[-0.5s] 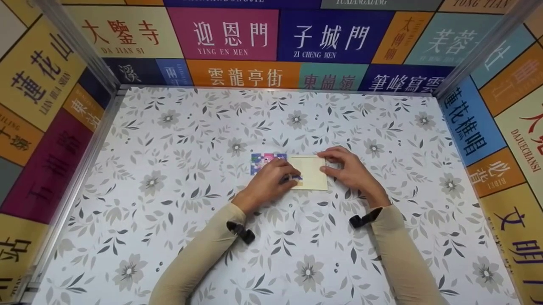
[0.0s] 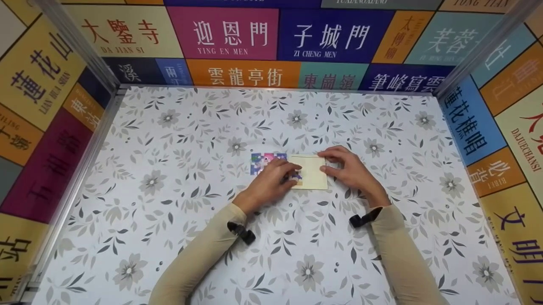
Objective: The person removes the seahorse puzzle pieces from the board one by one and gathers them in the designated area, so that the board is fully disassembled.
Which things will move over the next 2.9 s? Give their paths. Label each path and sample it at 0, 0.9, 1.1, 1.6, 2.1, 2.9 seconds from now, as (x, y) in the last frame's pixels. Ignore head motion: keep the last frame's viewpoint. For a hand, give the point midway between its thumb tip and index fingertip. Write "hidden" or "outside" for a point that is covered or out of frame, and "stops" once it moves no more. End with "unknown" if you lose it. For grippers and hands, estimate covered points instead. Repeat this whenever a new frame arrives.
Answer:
row of colorful seahorse puzzle pieces: (293, 180) (294, 180) (293, 180) (287, 180) (273, 181) (269, 182)
left hand: (304, 171) (306, 176) (306, 175) (300, 172) (279, 174) (260, 176)

